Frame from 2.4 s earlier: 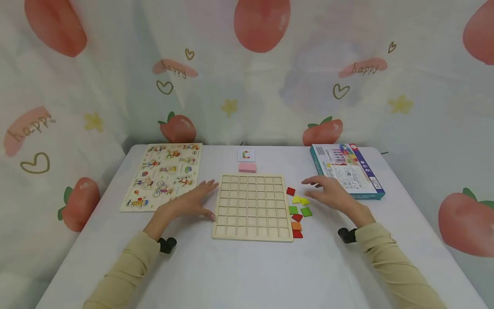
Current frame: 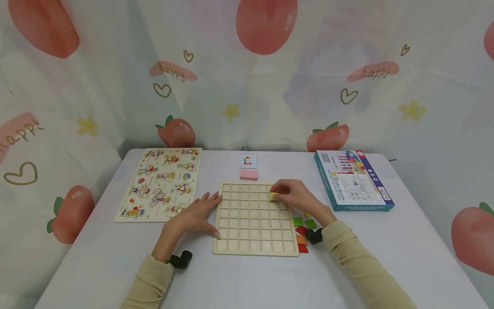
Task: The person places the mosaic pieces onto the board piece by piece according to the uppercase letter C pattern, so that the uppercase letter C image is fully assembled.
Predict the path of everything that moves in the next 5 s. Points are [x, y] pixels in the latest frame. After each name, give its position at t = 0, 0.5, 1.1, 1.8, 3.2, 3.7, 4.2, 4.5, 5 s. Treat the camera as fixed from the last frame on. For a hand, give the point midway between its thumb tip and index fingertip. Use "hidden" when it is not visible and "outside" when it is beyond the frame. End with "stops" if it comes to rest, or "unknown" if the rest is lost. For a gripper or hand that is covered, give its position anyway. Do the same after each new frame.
yellow quarter-circle tile: [273, 196] [266, 194] [263, 195] stops
right hand: [280, 194] [273, 193] [267, 193] [270, 193] [301, 197] [300, 200] [300, 200] [301, 201] [295, 194]

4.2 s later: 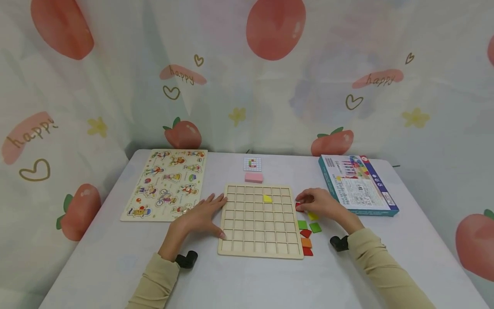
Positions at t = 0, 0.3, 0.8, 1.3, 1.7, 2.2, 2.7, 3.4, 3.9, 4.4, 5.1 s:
red square tile: [299, 205] [300, 202] [294, 201] [278, 199] [269, 197] [261, 197] stops
right hand: [304, 203] [305, 204] [299, 196] [285, 194] [278, 194] [271, 195] [268, 196] [275, 195] [295, 199] [307, 207] [319, 215]

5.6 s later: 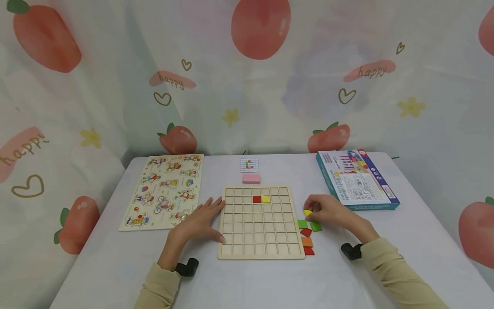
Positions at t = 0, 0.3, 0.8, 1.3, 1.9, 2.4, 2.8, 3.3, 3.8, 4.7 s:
yellow quarter-circle tile: [308, 213] [303, 208] [287, 200] [270, 197] [255, 197] [248, 199] stops
right hand: [313, 214] [308, 209] [294, 201] [277, 197] [263, 195] [256, 197] [257, 196] [257, 195] [268, 197] [298, 213]

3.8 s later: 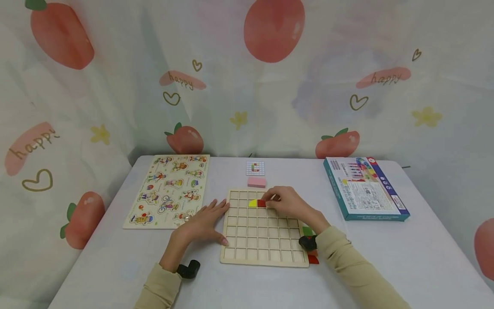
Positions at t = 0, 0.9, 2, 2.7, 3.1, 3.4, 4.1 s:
green square tile: [307, 231] [307, 231] [307, 227] [286, 212] [271, 209] [265, 209] [255, 210]
right hand: [273, 201] [303, 219] [312, 225] [293, 209] [280, 207] [274, 207] [264, 208]

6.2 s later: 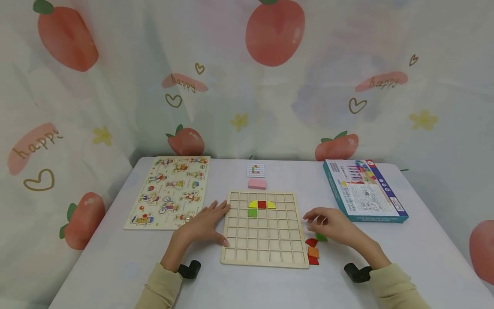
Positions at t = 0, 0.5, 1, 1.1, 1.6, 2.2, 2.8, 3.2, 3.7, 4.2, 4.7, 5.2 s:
green square tile: [321, 237] [320, 235] [317, 228] [314, 226] [294, 221] [269, 215] [256, 217] [253, 220] stops
right hand: [313, 223] [327, 234] [323, 228] [320, 225] [302, 216] [279, 213] [266, 217] [263, 220] [263, 220] [280, 216] [304, 227] [319, 236]

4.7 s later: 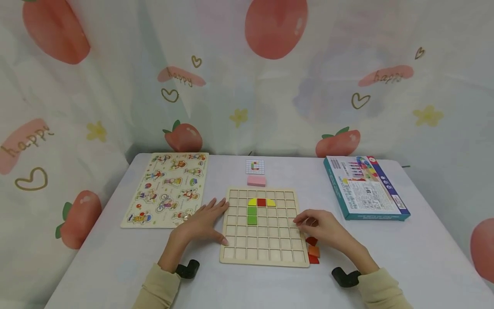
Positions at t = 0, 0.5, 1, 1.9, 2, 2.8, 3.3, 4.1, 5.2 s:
red quarter-circle tile: [312, 241] [312, 241] [312, 241] [287, 225] [284, 225] [263, 228] [253, 229] stops
right hand: [304, 226] [320, 234] [319, 240] [293, 223] [290, 223] [270, 224] [260, 226] [259, 230] [287, 231]

